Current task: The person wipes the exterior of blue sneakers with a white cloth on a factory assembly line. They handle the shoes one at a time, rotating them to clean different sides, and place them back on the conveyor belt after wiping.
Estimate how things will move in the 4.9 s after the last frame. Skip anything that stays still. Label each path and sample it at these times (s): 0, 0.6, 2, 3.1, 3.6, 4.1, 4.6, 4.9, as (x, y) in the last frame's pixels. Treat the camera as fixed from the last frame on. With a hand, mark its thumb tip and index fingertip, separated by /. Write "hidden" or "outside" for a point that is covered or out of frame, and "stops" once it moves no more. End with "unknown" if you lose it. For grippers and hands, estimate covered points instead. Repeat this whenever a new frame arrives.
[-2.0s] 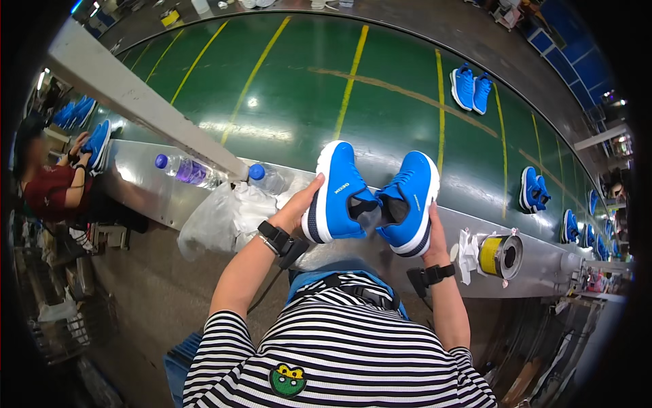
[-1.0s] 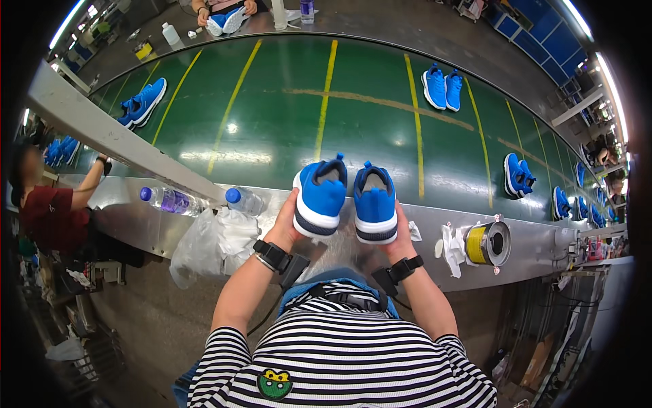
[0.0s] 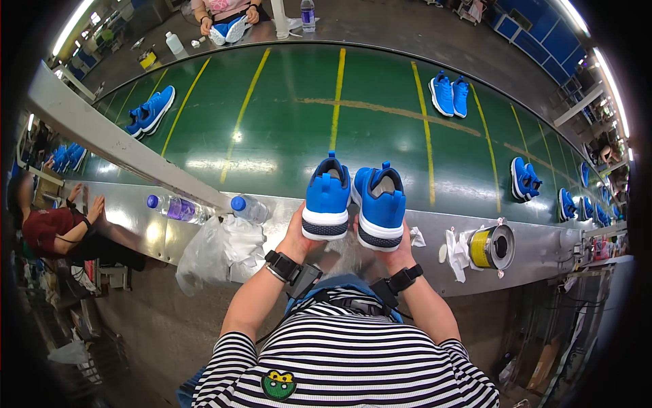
blue sneaker (left foot): (327, 199) (317, 206) (329, 227) (432, 149) stops
blue sneaker (right foot): (379, 206) (389, 209) (370, 224) (458, 156) stops
blue sneaker (left foot): (140, 118) (140, 118) (140, 118) (140, 118) (140, 118) (156, 99) (157, 116) (126, 146)
blue sneaker (right foot): (157, 109) (157, 109) (157, 109) (157, 109) (157, 109) (175, 98) (174, 120) (143, 152)
left hand: (311, 197)/(336, 197) (309, 207)/(333, 202) (323, 249)/(318, 241) (178, 229)/(181, 226) (170, 140)/(167, 127) (168, 127)/(167, 113) (164, 138)/(161, 125) (130, 171)/(125, 156)
right hand: (399, 209)/(371, 203) (400, 216)/(377, 206) (349, 290)/(347, 266) (295, 117)/(313, 82) (134, 144)/(183, 89) (120, 178)/(161, 131) (149, 162)/(160, 121) (128, 151)/(139, 108)

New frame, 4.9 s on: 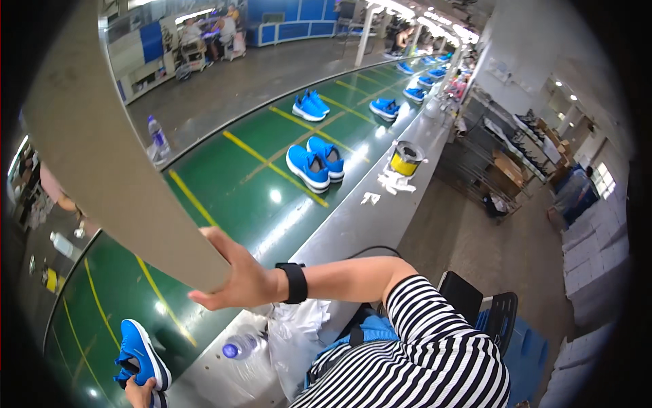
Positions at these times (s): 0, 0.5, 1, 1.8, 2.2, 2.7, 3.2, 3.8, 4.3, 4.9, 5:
blue sneaker (left foot): (126, 364) outside (334, 245) (322, 264) (326, 259) stops
blue sneaker (right foot): (146, 357) (318, 402) (354, 223) (341, 237) stops
small white cloth: (371, 198) (371, 198) (371, 198) (371, 198) (371, 198) (365, 199) (318, 230) (315, 243) (315, 243) (312, 241) (311, 236)
left hand: (152, 383)/(132, 377) outside (376, 277)/(362, 273) (334, 282)/(315, 278) (334, 283)/(308, 278) (342, 290)/(312, 275) stops
right hand: (198, 295)/(192, 242) (297, 311)/(269, 276) (368, 247)/(353, 233) (356, 251)/(344, 235) (375, 217)/(371, 214) (362, 206)/(360, 203) (314, 235)/(313, 235) (314, 248)/(314, 247) (314, 248)/(313, 245) stops

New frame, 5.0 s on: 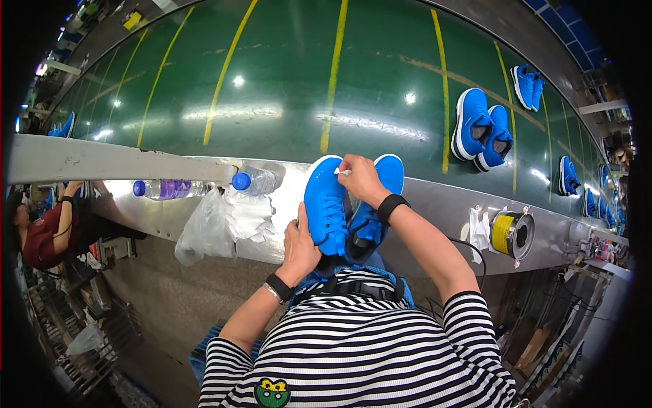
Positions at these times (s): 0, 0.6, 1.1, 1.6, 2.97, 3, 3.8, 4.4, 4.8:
blue sneaker (left foot): (325, 209) (325, 209) (324, 208) (327, 210) (321, 209) (321, 208) (305, 203) (307, 212) (304, 218)
blue sneaker (right foot): (375, 207) (375, 207) (375, 207) (375, 207) (375, 207) (375, 207) (358, 205) (374, 222) (376, 228)
small white cloth: (340, 171) (338, 175) (317, 192) (297, 178) (375, 139) (385, 142) (429, 223) stops
left hand: (315, 241)/(299, 203) (315, 241)/(298, 204) (317, 240)/(298, 204) (312, 238)/(301, 199) (305, 234)/(290, 202) (305, 235)/(290, 202) (300, 223)/(286, 196) (295, 236)/(285, 201) (288, 235)/(281, 206)
right hand: (335, 178)/(342, 172) (334, 179)/(342, 174) (325, 192)/(320, 187) (306, 175)/(307, 176) (381, 144)/(382, 144) (389, 146)/(390, 146) (363, 226)/(366, 214) (379, 245)/(394, 216) (383, 248)/(403, 221)

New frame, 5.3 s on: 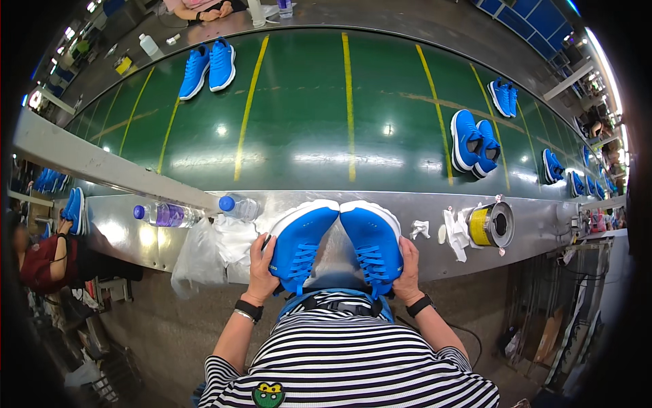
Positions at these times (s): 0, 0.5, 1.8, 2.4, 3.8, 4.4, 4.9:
blue sneaker (left foot): (300, 244) (307, 227) stops
blue sneaker (right foot): (374, 245) (360, 224) (371, 209) (373, 195) (372, 199) (376, 201) hidden
small white cloth: (420, 230) (420, 230) (379, 215) (382, 198) (352, 176) (388, 206) (379, 216)
left hand: (282, 263)/(274, 236) (302, 263)/(289, 227) (377, 249)/(360, 210) (382, 249)/(368, 212) (378, 250)/(364, 213) (375, 250)/(361, 212) unknown
right hand: (387, 265)/(402, 237) (366, 260)/(379, 226) (385, 218)/(382, 213) (386, 202)/(383, 201) (357, 180)/(356, 180) (390, 213)/(386, 206) (381, 217)/(381, 216)

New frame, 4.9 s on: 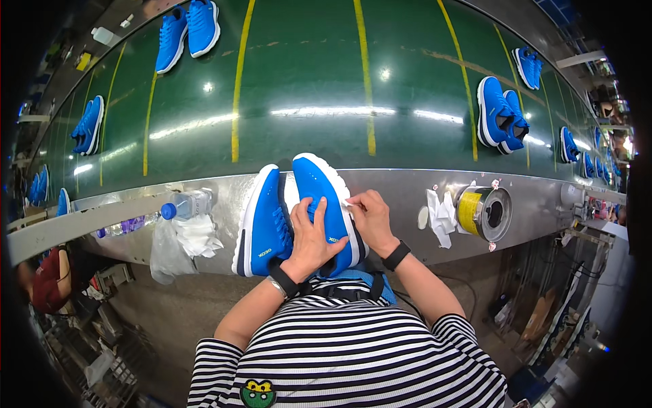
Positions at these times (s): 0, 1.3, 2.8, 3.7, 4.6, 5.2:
blue sneaker (left foot): (262, 222) (262, 222) (269, 217) (273, 218) (272, 189) (274, 192)
blue sneaker (right foot): hidden hidden (322, 210) (336, 214) (357, 188) (328, 191)
small white cloth: (346, 204) (341, 195) (380, 219) stops
right hand: (351, 201)/(351, 200) (348, 195)/(345, 194) (340, 220)/(341, 202) (360, 215)/(346, 215) (384, 189)/(363, 181) (352, 188)/(329, 184)

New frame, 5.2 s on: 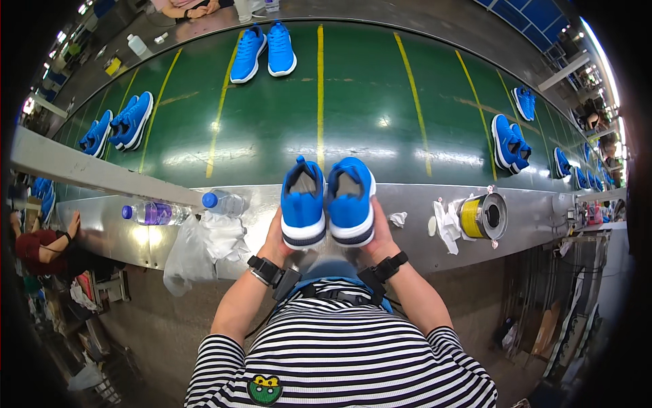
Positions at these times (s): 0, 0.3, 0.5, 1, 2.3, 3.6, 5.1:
blue sneaker (left foot): (303, 202) (303, 211) (303, 212) (296, 214) (290, 220) (294, 214) (294, 214)
blue sneaker (right foot): (350, 201) (343, 208) (341, 208) (338, 209) (359, 218) (335, 239) (385, 248)
small white cloth: (397, 218) (397, 218) (397, 218) (397, 218) (397, 218) (397, 218) (494, 210)
left hand: (285, 200)/(305, 200) (285, 221)/(293, 217) (309, 240)/(294, 217) (294, 239)/(287, 221) (284, 239)/(285, 228) (335, 231)/(334, 226) (390, 236)/(378, 236)
right hand: (371, 197)/(351, 196) (357, 224)/(356, 218) (345, 233)/(353, 217) (337, 238)/(349, 216) (373, 238)/(362, 231) (345, 272)/(339, 257) (488, 217)/(487, 215)

